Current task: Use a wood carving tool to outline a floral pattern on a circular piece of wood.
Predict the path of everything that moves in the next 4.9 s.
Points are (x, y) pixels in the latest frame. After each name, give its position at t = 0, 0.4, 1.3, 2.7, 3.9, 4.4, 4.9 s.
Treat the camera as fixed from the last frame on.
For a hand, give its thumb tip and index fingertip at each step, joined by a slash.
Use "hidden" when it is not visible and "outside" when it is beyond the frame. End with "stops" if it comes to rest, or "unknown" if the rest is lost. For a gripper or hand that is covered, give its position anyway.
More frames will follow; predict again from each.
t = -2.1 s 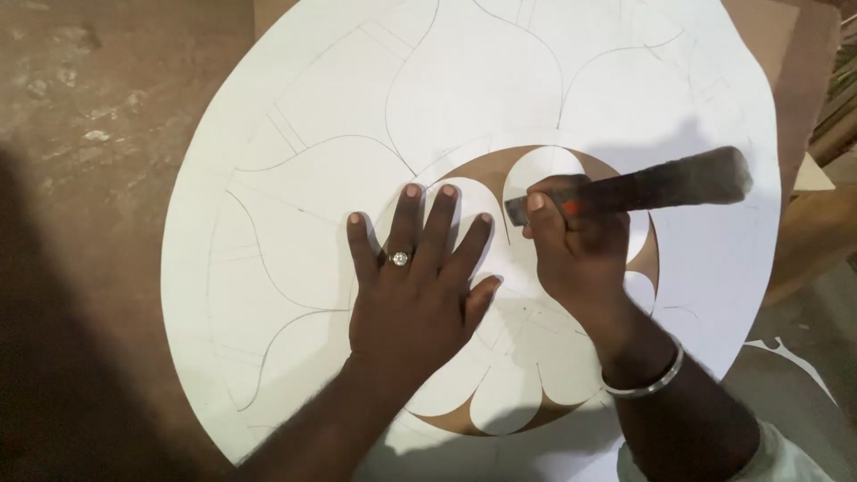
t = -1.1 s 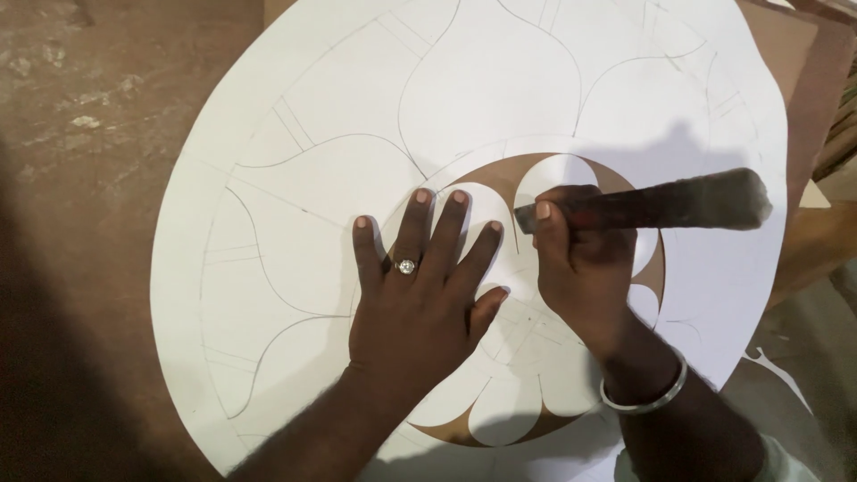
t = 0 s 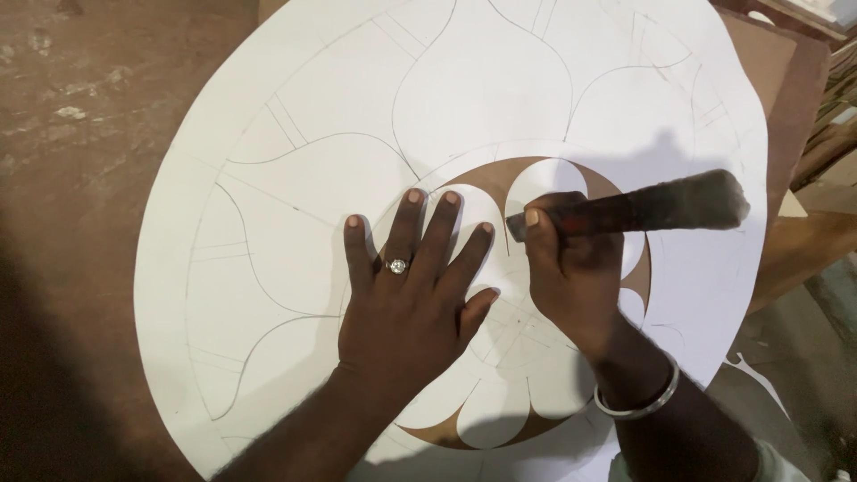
flat metal carving knife: (627, 212) (622, 215) (610, 230) (628, 258) (563, 321) (571, 261) (516, 220)
round white sheet with floral pattern: (503, 303) (503, 303) (503, 303) (503, 303) (523, 269) (544, 254) (525, 196)
left hand: (494, 291)/(478, 227) (494, 291)/(478, 227) (488, 290)/(475, 226) (503, 299)/(502, 224) (501, 258)/(491, 178) (501, 284)/(478, 207) (547, 427)/(547, 352)
right hand: (533, 211)/(528, 218) (530, 216)/(526, 223) (525, 230)/(522, 241) (547, 241)/(545, 231) (560, 302)/(572, 261) (576, 237)/(593, 198) (497, 198)/(475, 152)

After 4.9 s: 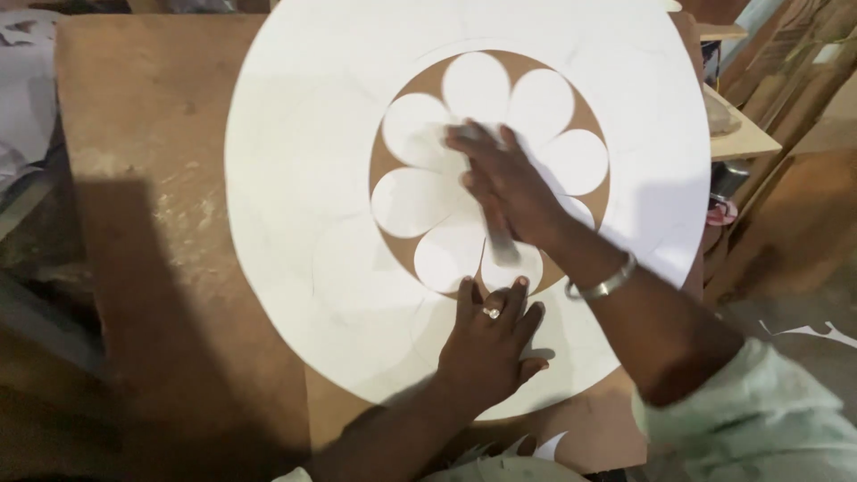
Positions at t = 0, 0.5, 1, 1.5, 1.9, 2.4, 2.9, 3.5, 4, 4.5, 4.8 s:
flat metal carving knife: (487, 198) (548, 252) (583, 268) (562, 236) (558, 238) (556, 238) stops
round white sheet with floral pattern: (485, 174) (485, 197) (473, 202) stops
left hand: (544, 369)/(534, 305) (520, 337)/(514, 303) (487, 309)/(477, 264) stops
right hand: (468, 182)/(447, 151) (537, 226)/(529, 194) (519, 261)/(520, 281) (511, 246)/(506, 254) (507, 246)/(504, 255) (506, 246)/(503, 254) (505, 242)/(505, 247) (506, 243)/(506, 250) stops

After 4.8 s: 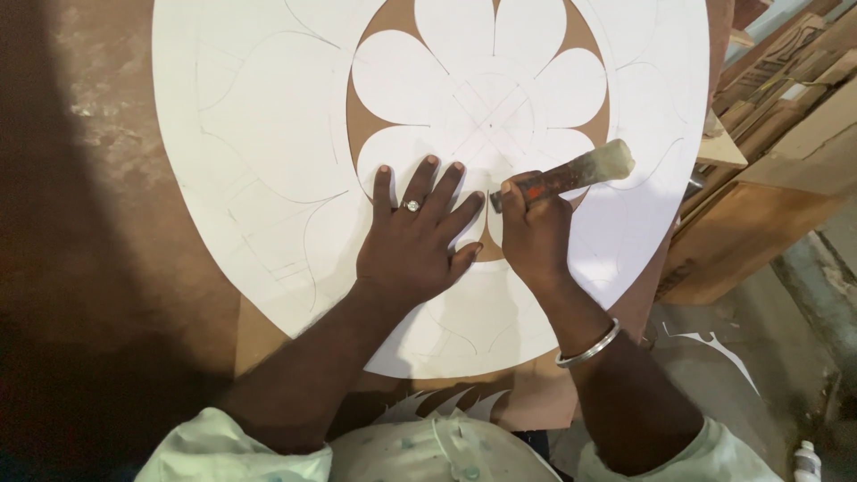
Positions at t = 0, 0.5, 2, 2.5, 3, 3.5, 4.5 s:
flat metal carving knife: (562, 178) (563, 180) (560, 192) (560, 192) (560, 193) (558, 195) (553, 199)
right hand: (509, 185)/(504, 191) (509, 187)/(504, 194) (506, 197)/(502, 206) (506, 197)/(504, 206) (506, 198)/(504, 207) (505, 203)/(502, 211) (498, 207)/(498, 214)

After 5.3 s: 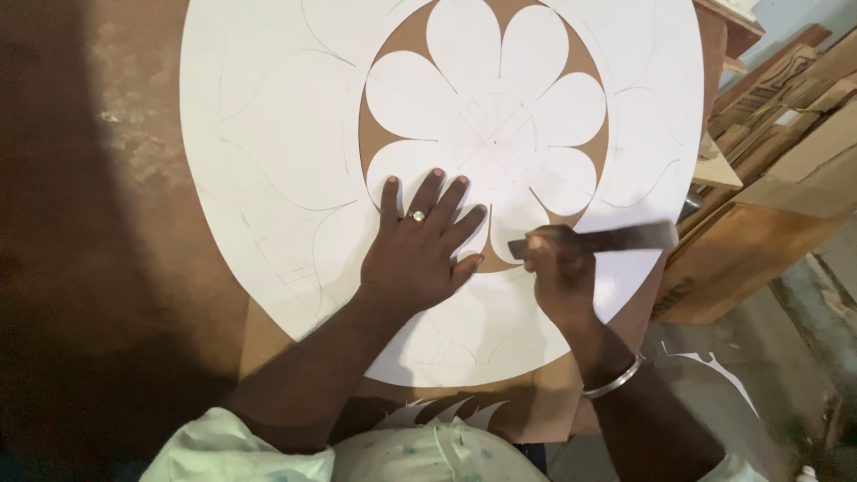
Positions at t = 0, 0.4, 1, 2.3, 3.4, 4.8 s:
flat metal carving knife: (593, 241) (603, 286) (590, 328) (555, 262) (551, 280) (511, 287)
round white sheet with floral pattern: (493, 142) (493, 142) (493, 142) (517, 93) (525, 163) (496, 156)
left hand: (477, 259)/(477, 208) (476, 259)/(477, 209) (478, 260)/(478, 204) (476, 243)/(470, 177) (443, 195)/(453, 126) (436, 175)/(449, 104)
right hand: (534, 242)/(529, 242) (551, 264)/(552, 246) (564, 285)/(560, 259) (551, 241)/(566, 208) (546, 268)/(554, 233) (525, 274)/(511, 236)

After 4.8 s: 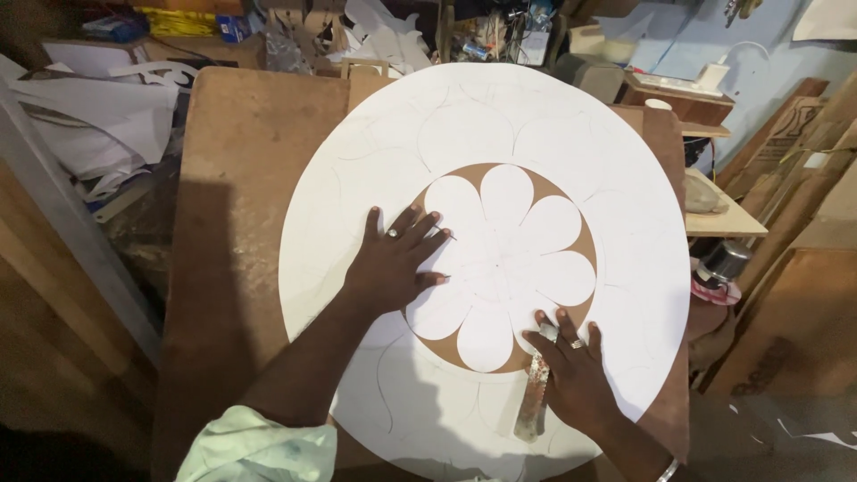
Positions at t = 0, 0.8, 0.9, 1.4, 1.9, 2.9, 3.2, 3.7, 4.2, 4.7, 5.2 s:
left hand: (443, 283)/(444, 233) (391, 237)/(372, 199) (358, 227)/(325, 194) (274, 176)/(281, 176) (317, 213)/(344, 215) (282, 289)/(315, 281) (273, 306)/(309, 296) (269, 316)/(308, 306) (265, 306)/(309, 295) (255, 296)/(305, 285) (252, 288)/(305, 277)

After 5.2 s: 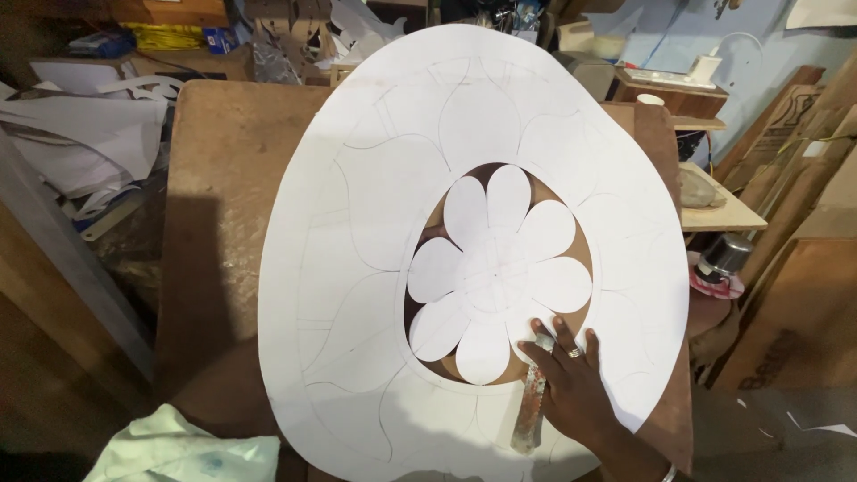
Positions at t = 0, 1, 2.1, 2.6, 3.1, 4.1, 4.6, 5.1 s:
flat metal carving knife: (533, 392) (533, 399) (526, 412) (528, 414) (527, 412) (517, 224) (507, 217) (512, 226)
round white sheet with floral pattern: (495, 273) (496, 278) (480, 290) stops
left hand: (243, 301)/(298, 289) (226, 172)/(303, 178) (420, 281)/(410, 228) (430, 310)/(429, 248) (430, 304)/(426, 250) (432, 300)/(422, 252) (423, 292)/(415, 247) (429, 292)/(418, 249)
right hand: (543, 378)/(522, 340) (544, 381)/(524, 348) (538, 397)/(513, 359) (533, 395)/(517, 364) (536, 394)/(520, 357) (467, 238)/(466, 246) (458, 229)/(459, 238) (464, 233)/(463, 239)

